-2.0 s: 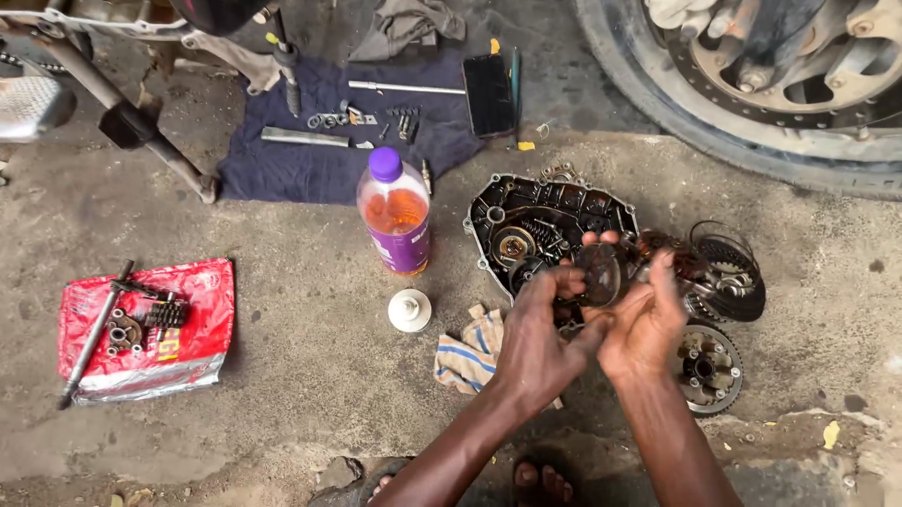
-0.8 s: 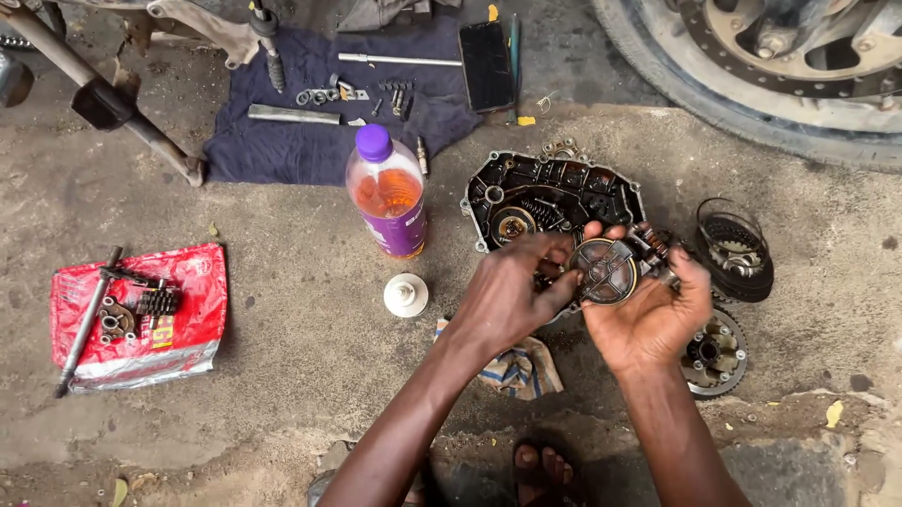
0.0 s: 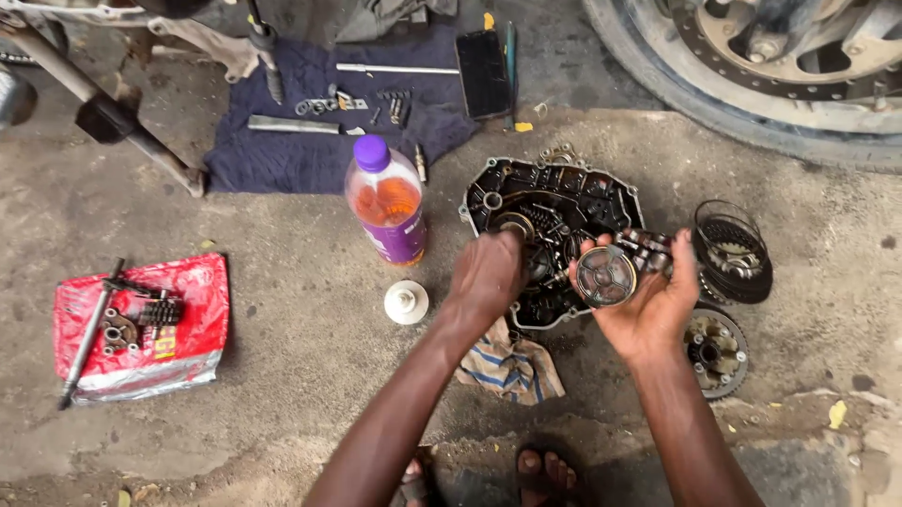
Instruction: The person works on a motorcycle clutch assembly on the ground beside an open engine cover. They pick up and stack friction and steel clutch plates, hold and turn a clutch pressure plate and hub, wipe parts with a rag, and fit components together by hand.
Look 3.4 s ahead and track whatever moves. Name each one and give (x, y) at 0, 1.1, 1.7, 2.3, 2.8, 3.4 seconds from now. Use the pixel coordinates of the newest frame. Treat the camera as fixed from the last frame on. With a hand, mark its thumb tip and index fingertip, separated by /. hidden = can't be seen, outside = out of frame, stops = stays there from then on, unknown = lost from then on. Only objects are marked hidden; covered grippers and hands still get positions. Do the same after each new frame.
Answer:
oil pump body with brown gear: (638, 258) (612, 259) (603, 257) (611, 251) (608, 255) (600, 266)
round metal mesh strainer: (605, 276) (581, 291) (578, 289) (590, 276) (582, 284) (577, 298)
left hand: (516, 257)/(513, 260) (594, 327)/(587, 253) (592, 327)/(570, 260) (572, 333)/(576, 239) (561, 324)/(585, 244) (570, 338)/(577, 264)
right hand: (683, 237)/(630, 236) (638, 238)/(605, 230) (632, 239)/(592, 236) (652, 219)/(599, 232) (634, 226)/(600, 238) (621, 243)/(591, 262)

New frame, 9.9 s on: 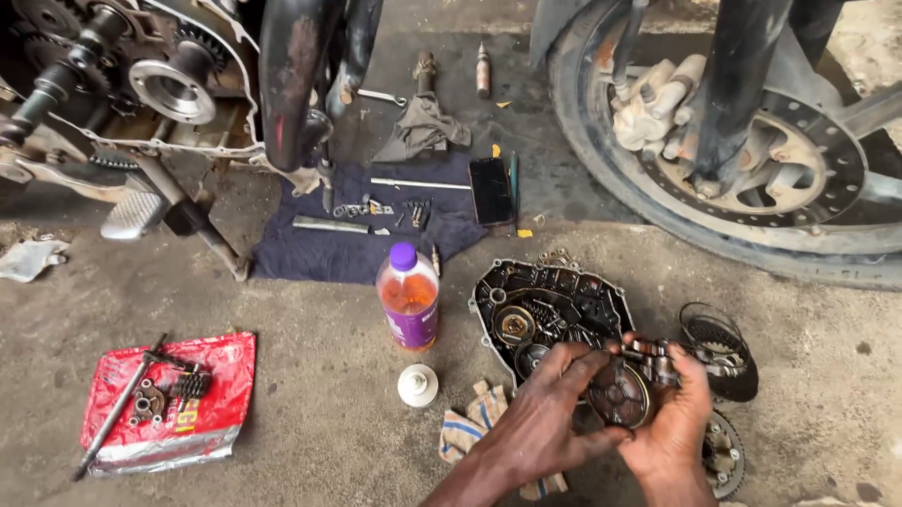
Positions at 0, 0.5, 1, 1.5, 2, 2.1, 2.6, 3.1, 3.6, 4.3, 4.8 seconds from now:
oil pump body with brown gear: (650, 362) (651, 360) (650, 360) (663, 371) (651, 371) (647, 371) (623, 371) (657, 367) (657, 384) (622, 415) (614, 341)
round metal mesh strainer: (619, 393) (618, 390) (622, 391) (627, 419) (621, 423) (618, 425) (600, 415) (629, 388) (639, 399) (603, 428) (558, 384)
left hand: (621, 446)/(603, 352) (621, 445)/(604, 349) (621, 447)/(605, 351) (619, 470)/(623, 361) (619, 470)/(603, 377) (616, 472)/(595, 379) (602, 462)/(581, 379) (596, 432)/(608, 367) (618, 441)/(628, 396) (608, 423)/(608, 395) (548, 349)/(561, 363)
right hand: (680, 347)/(634, 337) (676, 344)/(632, 335) (673, 340)/(629, 339) (654, 362)/(632, 352) (627, 366)/(618, 356) (622, 367)/(611, 358) (610, 358)/(597, 366) (672, 340)/(637, 351) (666, 356)/(640, 365) (643, 399)/(615, 399) (597, 340)/(600, 336)

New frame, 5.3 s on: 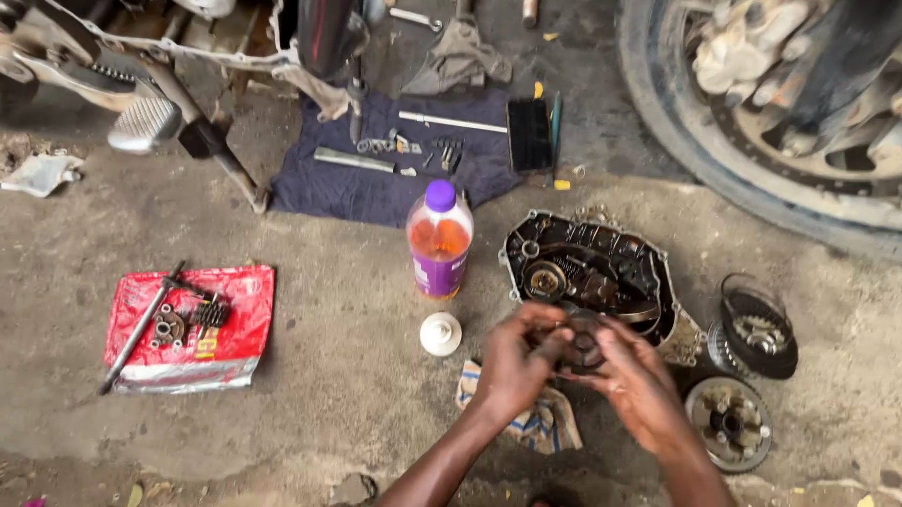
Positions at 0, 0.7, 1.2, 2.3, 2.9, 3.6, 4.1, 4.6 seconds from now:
round metal mesh strainer: (581, 341) (602, 290) (611, 258) (650, 260) (649, 257) (649, 262) (643, 270) (656, 282)
small white squeeze bottle with nozzle: (440, 334) (510, 310) hidden (653, 262) hidden hidden (632, 266) hidden
left hand: (562, 338)/(565, 322) (497, 342)/(494, 283) (584, 267)/(579, 250) (614, 252)/(616, 237) (591, 253)/(587, 243) (604, 242)/(601, 229) (575, 277)/(599, 239) (605, 252)/(618, 254)
right hand: (607, 332)/(581, 321) (598, 288)/(592, 274) (603, 267)/(604, 258) (639, 265)/(651, 249) (653, 263)/(657, 245) (643, 280)/(646, 258) (667, 267)/(649, 245) (670, 238)/(643, 232)

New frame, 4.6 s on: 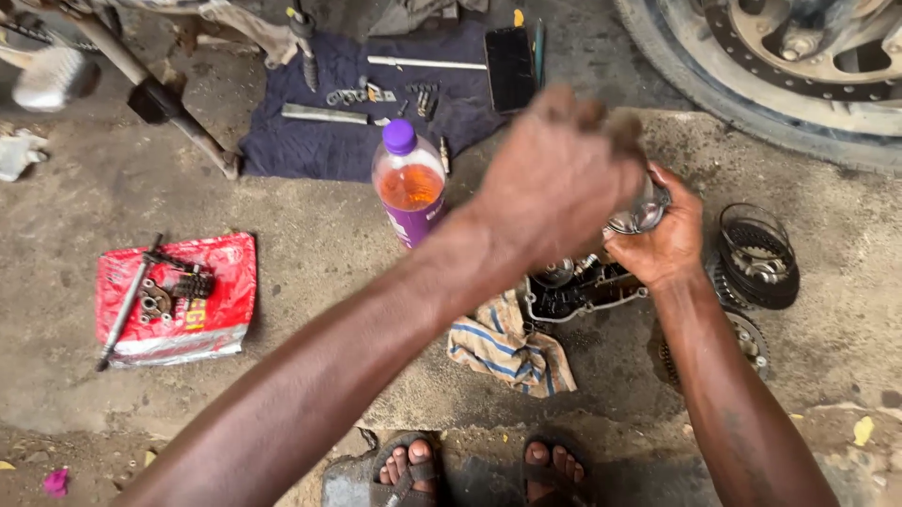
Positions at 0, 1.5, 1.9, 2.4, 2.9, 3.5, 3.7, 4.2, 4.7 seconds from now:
round metal mesh strainer: (641, 208) (659, 261) (643, 227) (647, 199) (649, 208) (724, 286) (737, 296) (657, 249) (678, 235)
small white squeeze bottle with nozzle: hidden (574, 232) (585, 218) (601, 199) (596, 215) (589, 233) (588, 222) (650, 231) (629, 228)
left hand: (578, 176)/(593, 178) (560, 270)/(555, 204) (590, 207)/(601, 196) (556, 199)/(582, 172) (586, 184)/(578, 174) (568, 257)/(565, 191) (568, 261)/(563, 192) (597, 236)/(617, 213) (574, 246)/(608, 207)
right hand: (655, 160)/(627, 156) (658, 289)/(661, 269) (647, 234)/(644, 226) (648, 221)/(649, 220) (653, 231)/(657, 212) (711, 293)/(712, 292) (730, 284)/(732, 285) (672, 244)/(671, 233) (650, 228)/(659, 220)

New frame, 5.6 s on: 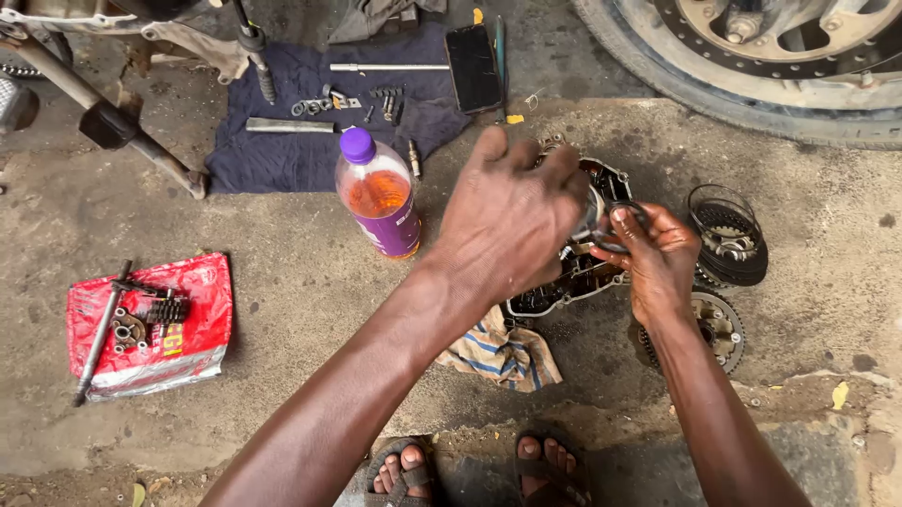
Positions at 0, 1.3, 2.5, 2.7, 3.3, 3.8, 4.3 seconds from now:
round metal mesh strainer: (622, 227) (607, 223) (777, 119) (597, 216) (529, 270) (525, 281) (535, 287)
small white squeeze bottle with nozzle: (585, 215) (572, 215) (402, 286) (398, 311) (378, 303) stops
left hand: (534, 239)/(564, 195) (525, 246)/(550, 206) (410, 314)/(382, 273) (411, 321)/(382, 281) (473, 307)/(470, 287) (485, 326)/(488, 319) (491, 325)/(495, 320)
right hand: (615, 215)/(612, 204) (612, 211)/(615, 197) (677, 191)/(679, 172) (612, 227)/(625, 231) (552, 283)/(547, 272) (531, 304)/(537, 256) (544, 321)/(535, 267)

